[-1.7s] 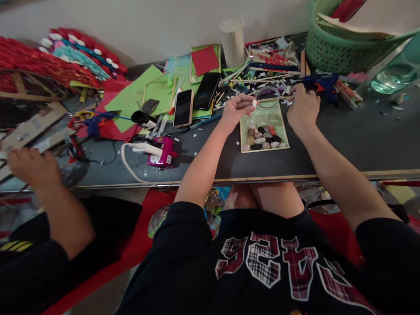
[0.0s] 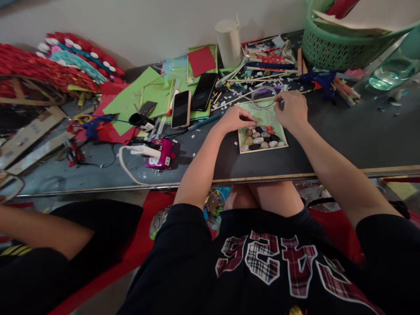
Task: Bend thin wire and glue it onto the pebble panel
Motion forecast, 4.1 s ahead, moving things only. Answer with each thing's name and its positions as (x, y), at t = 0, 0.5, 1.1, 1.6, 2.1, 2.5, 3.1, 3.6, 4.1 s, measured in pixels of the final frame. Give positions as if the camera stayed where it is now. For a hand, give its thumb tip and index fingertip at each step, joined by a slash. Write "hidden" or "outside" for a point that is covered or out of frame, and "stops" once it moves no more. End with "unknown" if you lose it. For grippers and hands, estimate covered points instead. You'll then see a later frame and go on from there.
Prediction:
thin white wire loop: (264, 96) (264, 97) (264, 96) (264, 98) (256, 100) (254, 105) (262, 97) (266, 96) (262, 99)
left hand: (255, 126)/(255, 125) (256, 126)/(254, 126) (256, 126)/(255, 127) (256, 120)/(256, 122) (261, 112)/(254, 97) (256, 112)/(252, 103) (250, 106)/(250, 88) (258, 108)/(257, 107) (258, 108)/(257, 108)
right hand: (276, 103)/(272, 103) (276, 105)/(271, 104) (273, 104)/(270, 105) (266, 109)/(267, 110) (260, 114)/(256, 109) (259, 114)/(254, 107) (258, 113)/(255, 110) (260, 109)/(258, 109) (260, 110)/(258, 111)

